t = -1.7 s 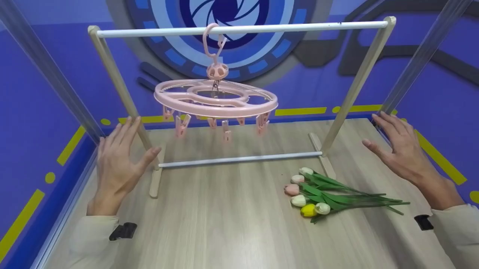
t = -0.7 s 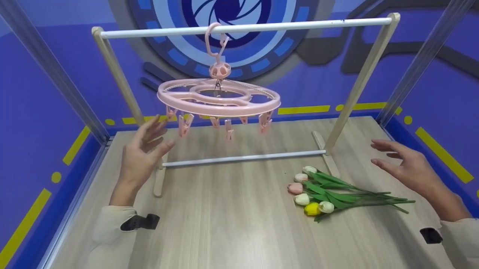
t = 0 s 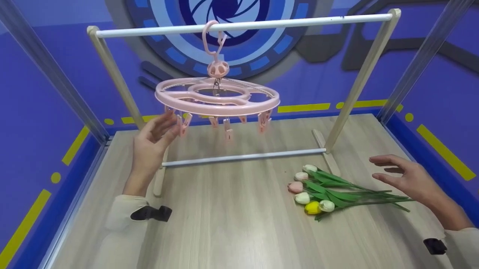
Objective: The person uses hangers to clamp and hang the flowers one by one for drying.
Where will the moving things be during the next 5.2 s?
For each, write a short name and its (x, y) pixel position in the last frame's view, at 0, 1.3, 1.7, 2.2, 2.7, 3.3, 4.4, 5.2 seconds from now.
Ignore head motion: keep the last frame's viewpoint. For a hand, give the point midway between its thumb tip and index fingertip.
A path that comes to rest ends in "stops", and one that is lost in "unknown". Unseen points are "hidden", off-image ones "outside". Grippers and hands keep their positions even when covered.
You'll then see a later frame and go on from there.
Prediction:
white tulip: (341, 181) (341, 181) (342, 181) (343, 179) (345, 174) (333, 167) (307, 165) (289, 160)
left hand: (178, 124) (189, 128) (190, 130) (189, 128) (188, 129) (193, 133) (203, 135) (215, 135)
right hand: (372, 170) (361, 189) (363, 191) (365, 189) (367, 183) (356, 174) (332, 167) (314, 161)

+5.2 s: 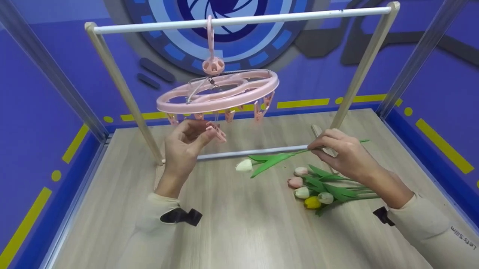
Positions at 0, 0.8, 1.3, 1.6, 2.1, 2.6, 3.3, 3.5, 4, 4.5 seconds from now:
white tulip: (289, 155) (271, 150) (261, 149) (256, 147) (250, 147) (249, 146) (249, 148) (248, 147) (249, 147) (252, 146)
left hand: (215, 131) (230, 132) (239, 133) (243, 134) (247, 133) (249, 134) (248, 135) (247, 134) (248, 132) (241, 135)
right hand: (313, 155) (294, 149) (284, 146) (280, 145) (274, 144) (271, 144) (270, 145) (269, 145) (270, 145) (276, 144)

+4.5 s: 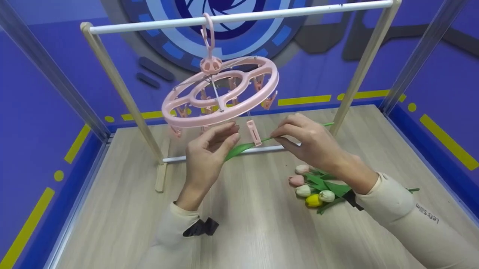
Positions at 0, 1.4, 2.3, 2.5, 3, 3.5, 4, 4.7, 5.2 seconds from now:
white tulip: (251, 145) (264, 139) (264, 134) (261, 124) stops
left hand: (240, 134) (217, 144) (213, 143) (209, 141) (213, 143) stops
right hand: (276, 143) (289, 138) (293, 135) (294, 134) (296, 135) (308, 135) (325, 136) (341, 145) (346, 155)

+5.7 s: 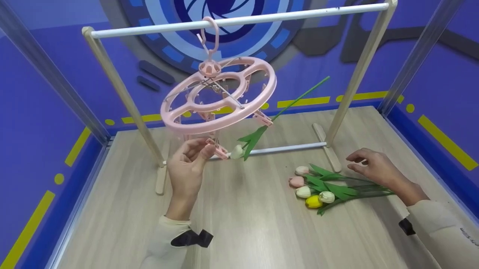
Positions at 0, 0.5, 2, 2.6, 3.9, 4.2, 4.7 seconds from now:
pale pink tulip: (335, 176) (335, 176) (332, 163) (322, 163) (293, 169) (287, 168) (278, 164)
left hand: (215, 146) (214, 146) (217, 147) (222, 148) (233, 149) (233, 148) (236, 148)
right hand: (349, 167) (351, 175) (355, 168) (343, 166) (316, 168) (310, 165) (301, 161)

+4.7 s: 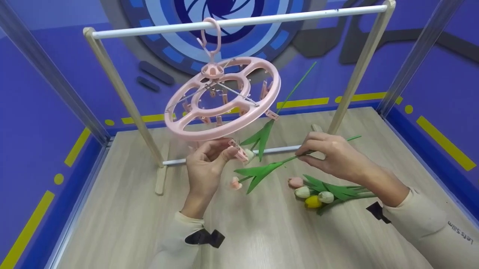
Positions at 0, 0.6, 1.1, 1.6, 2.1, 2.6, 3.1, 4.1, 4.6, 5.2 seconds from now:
pale pink tulip: (278, 164) (265, 163) (255, 162) (246, 163) (246, 162) (247, 161) (249, 160) (255, 157) (255, 155) (253, 153)
left hand: (236, 148) (239, 149) (242, 148) (244, 149) (244, 149) (244, 147) (229, 148) (205, 150) (210, 152) (199, 150)
right hand: (301, 162) (288, 160) (276, 159) (268, 158) (266, 157) (267, 158) (270, 158) (279, 157) stops

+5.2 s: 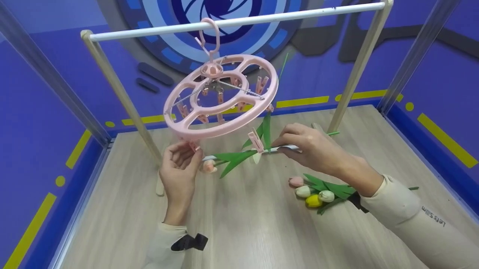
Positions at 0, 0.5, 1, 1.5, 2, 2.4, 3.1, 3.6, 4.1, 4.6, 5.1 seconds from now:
pale pink tulip: (252, 152) (252, 149) (255, 141) (260, 137) stops
left hand: (198, 151) (206, 152) (213, 153) (218, 154) stops
right hand: (278, 155) (278, 152) (283, 148) (284, 147) (292, 146) (308, 142) (330, 147) (341, 155) (345, 166) (350, 176) (354, 185)

